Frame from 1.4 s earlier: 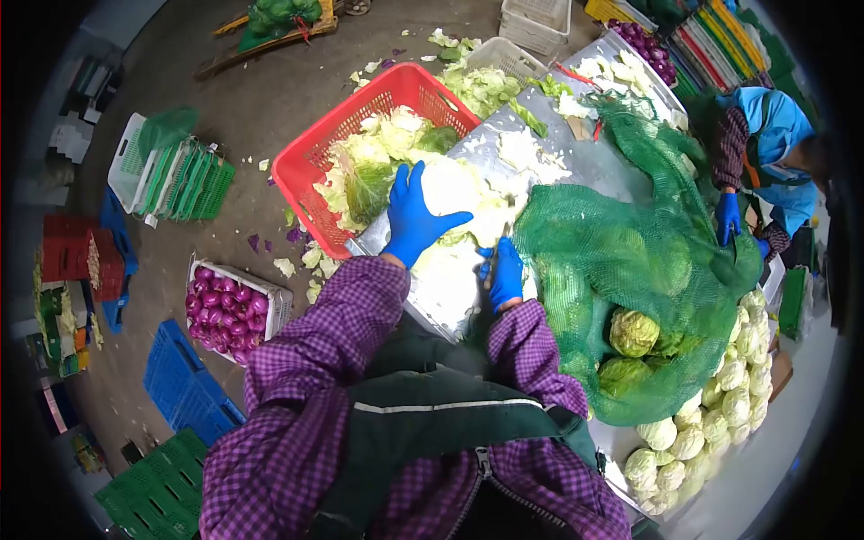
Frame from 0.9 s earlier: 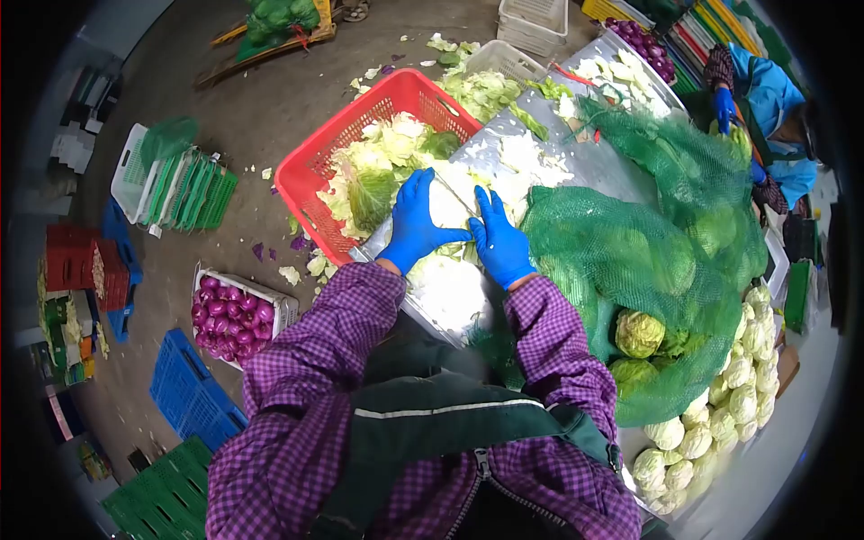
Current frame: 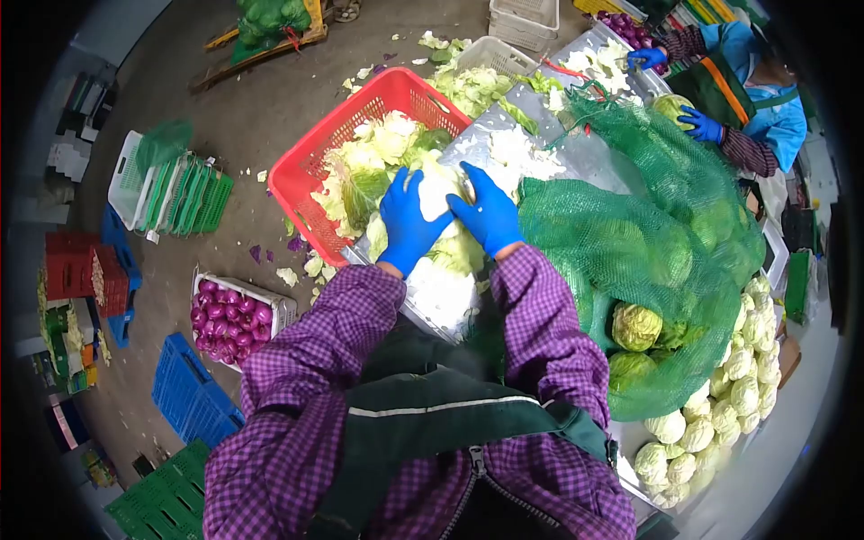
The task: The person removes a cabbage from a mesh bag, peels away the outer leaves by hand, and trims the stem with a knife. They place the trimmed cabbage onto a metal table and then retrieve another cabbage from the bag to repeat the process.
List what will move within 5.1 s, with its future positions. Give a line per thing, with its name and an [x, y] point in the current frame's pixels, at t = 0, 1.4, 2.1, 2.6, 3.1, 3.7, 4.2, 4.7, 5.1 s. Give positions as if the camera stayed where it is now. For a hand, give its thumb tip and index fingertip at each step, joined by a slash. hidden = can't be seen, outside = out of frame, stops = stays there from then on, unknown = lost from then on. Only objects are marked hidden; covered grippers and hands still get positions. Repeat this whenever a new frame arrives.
pale white cabbage: [439, 197] [428, 234] [436, 252] [443, 242] [441, 242] [383, 209] [315, 169] [280, 166] [277, 173]
curved knife with wooden handle: [468, 189] [511, 185] [486, 190] [461, 186] [470, 186] [475, 225] [401, 144] [344, 120] [294, 144]
bunch of loose cabbage leaves: [456, 248] [456, 248] [456, 248] [456, 248] [456, 248] [438, 206] [360, 170] [328, 165] [329, 148]
left hand: [455, 212]/[419, 173] [434, 256]/[406, 198] [436, 289]/[419, 224] [452, 271]/[426, 209] [453, 273]/[423, 204] [377, 220]/[354, 188] [301, 171]/[294, 162] [242, 175]/[281, 159] [241, 187]/[274, 159]
right hand: [452, 198]/[467, 166] [486, 221]/[514, 196] [480, 226]/[495, 211] [466, 219]/[470, 207] [463, 220]/[464, 213] [459, 236]/[479, 211] [385, 183]/[393, 179] [333, 159]/[353, 142] [298, 185]/[310, 134]

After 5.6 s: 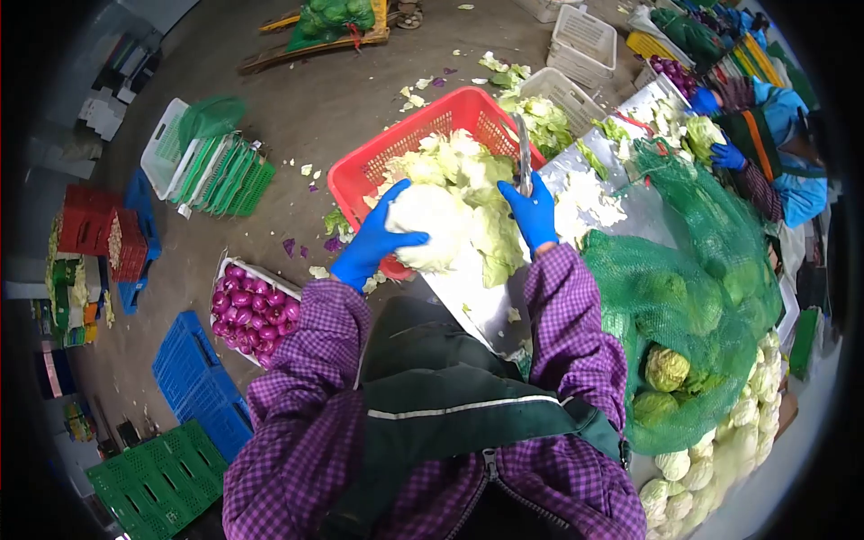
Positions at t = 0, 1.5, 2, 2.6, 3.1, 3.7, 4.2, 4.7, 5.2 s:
pale white cabbage: [427, 225] [516, 246] [510, 242] [484, 244] [492, 250] [489, 242] [497, 255] [502, 256] [509, 252]
curved knife with wooden handle: [524, 155] [534, 247] [523, 248] [523, 228] [525, 212] [534, 228] [522, 254] [537, 253] [545, 213]
left hand: [415, 226]/[406, 183] [517, 273]/[511, 200] [519, 264]/[496, 196] [492, 259]/[455, 220] [492, 261]/[477, 215] [486, 249]/[459, 234] [509, 278]/[474, 223] [509, 285]/[480, 227] [514, 270]/[488, 219]
right hand: [503, 183]/[515, 172] [537, 262]/[542, 256] [528, 279]/[533, 269] [523, 248]/[515, 231] [523, 231]/[526, 209] [535, 252]/[533, 234] [527, 266]/[534, 231] [539, 260]/[542, 235] [547, 235]/[544, 223]

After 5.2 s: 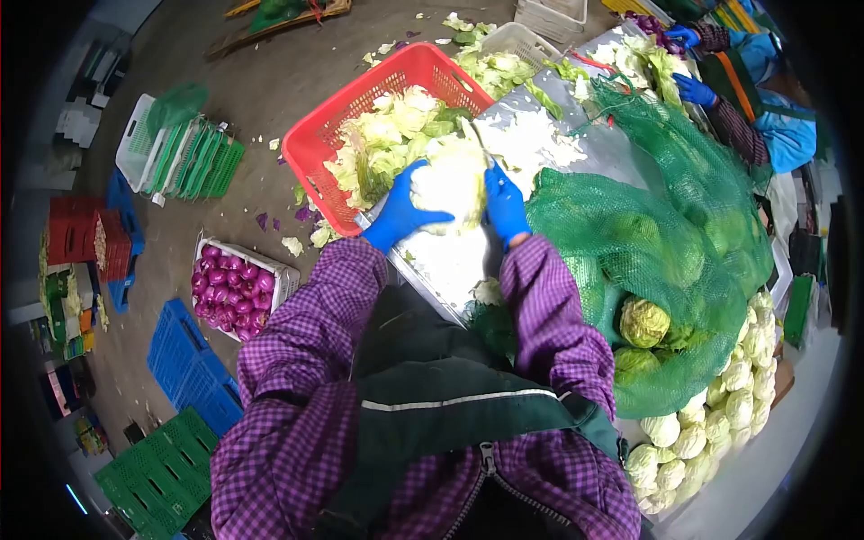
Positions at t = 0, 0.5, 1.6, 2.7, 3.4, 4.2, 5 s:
pale white cabbage: [444, 193] [445, 199] [448, 199] [449, 202] [353, 180] [439, 188] [419, 191]
curved knife with wooden handle: [483, 151] [503, 148] [486, 188] [519, 182] [454, 136] [446, 179] [456, 170]
left hand: [449, 211]/[422, 162] [457, 211]/[437, 163] [419, 195]/[437, 185] [462, 230]/[415, 183] [367, 212]/[320, 154] [447, 218]/[414, 157] [423, 222]/[388, 165]
right hand: [486, 173]/[486, 163] [486, 170]/[495, 165] [477, 221]/[493, 192] [507, 207]/[508, 200] [443, 155]/[461, 133] [455, 199]/[464, 164] [434, 205]/[448, 191]

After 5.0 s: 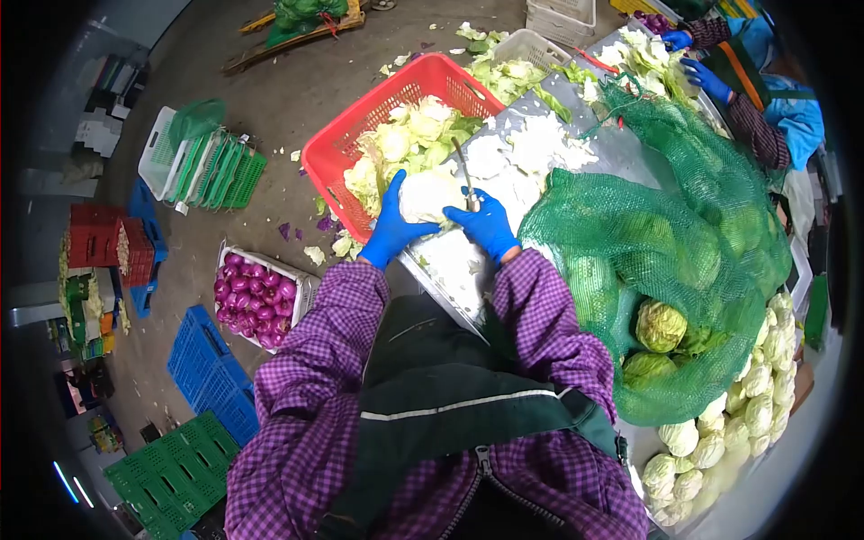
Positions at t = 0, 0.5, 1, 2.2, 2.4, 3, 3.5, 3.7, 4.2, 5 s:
pale white cabbage: [431, 197] [417, 187] [316, 120] [346, 104] [355, 107] [352, 113] [361, 118] [358, 130] [339, 111] [354, 116]
curved knife with wooden handle: [466, 175] [491, 168] [418, 93] [396, 59] [409, 64] [414, 70] [374, 88] [449, 42] [409, 87] [410, 72]
left hand: [435, 228]/[400, 172] [418, 215]/[402, 160] [284, 131]/[316, 116] [308, 95]/[352, 92] [314, 103]/[355, 98] [314, 105]/[350, 99] [321, 107]/[360, 108] [319, 115]/[357, 114] [316, 105]/[357, 101] [307, 95]/[353, 95]
right hand: [444, 210]/[459, 196] [473, 196]/[473, 192] [402, 120]/[406, 112] [369, 100]/[374, 99] [374, 99]/[385, 99] [385, 83]/[388, 79] [355, 123]/[375, 81] [409, 80]/[419, 90] [383, 111]/[399, 104] [392, 88]/[390, 90]

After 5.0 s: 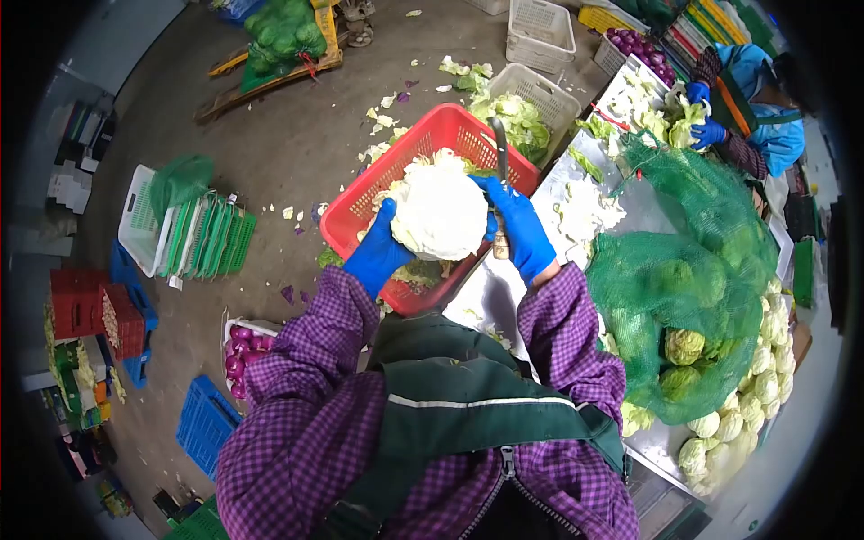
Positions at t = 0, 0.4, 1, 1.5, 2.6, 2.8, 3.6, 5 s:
pale white cabbage: [440, 212] [435, 203] [433, 201] [439, 205] [425, 189] [449, 191] [428, 221] [654, 490]
curved knife with wooden handle: [502, 165] [437, 219] [544, 130] [504, 180] [512, 171] [510, 185] [540, 186] [618, 508]
left hand: [386, 188]/[426, 181] [394, 180]/[433, 182] [355, 207]/[409, 187] [398, 210]/[417, 179] [410, 206]/[399, 162] [426, 215]/[403, 139] [406, 203]/[420, 175] [661, 495]/[677, 476]
right hand: [489, 184]/[476, 180] [464, 245]/[472, 191] [541, 162]/[542, 143] [476, 221]/[486, 191] [475, 204]/[479, 187] [499, 210]/[483, 192] [498, 213]/[494, 201] [642, 510]/[643, 492]

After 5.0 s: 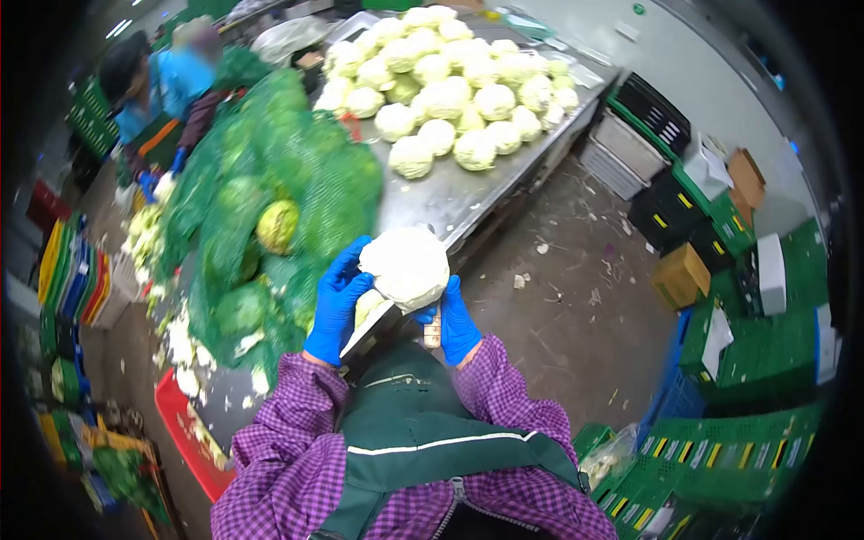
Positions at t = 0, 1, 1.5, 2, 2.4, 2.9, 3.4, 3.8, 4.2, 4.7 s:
pale white cabbage: [406, 267] [563, 80] [531, 72] hidden hidden hidden hidden hidden hidden hidden
curved knife with wooden handle: [432, 328] [572, 105] [547, 91] [518, 76] [313, 200] [157, 196] [219, 227] [247, 361] [183, 373] [206, 391]
green leafy cabbage: hidden hidden hidden hidden hidden [215, 259] [217, 268] [195, 327] [174, 400] [177, 403]
green mesh bag of cabbages: [294, 236] [294, 236] [294, 236] [294, 236] [294, 236] [260, 238] [271, 243] [228, 281] stops
left hand: [373, 277]/[364, 242] [435, 169]/[425, 170] [450, 181]/[435, 184] [394, 292]/[391, 290] [313, 337]/[312, 330] [251, 277]/[238, 279] [200, 266]/[211, 275] [175, 351]/[187, 341] [179, 423]/[190, 414] [187, 402]/[165, 402]
right hand: [452, 275]/[417, 283] [578, 82]/[569, 84] [547, 73]/[542, 78] [514, 60]/[504, 55] [320, 218]/[310, 214] [160, 207]/[158, 210] [220, 242]/[223, 230] [229, 329]/[234, 325] [193, 404]/[182, 379] [209, 399]/[196, 379]

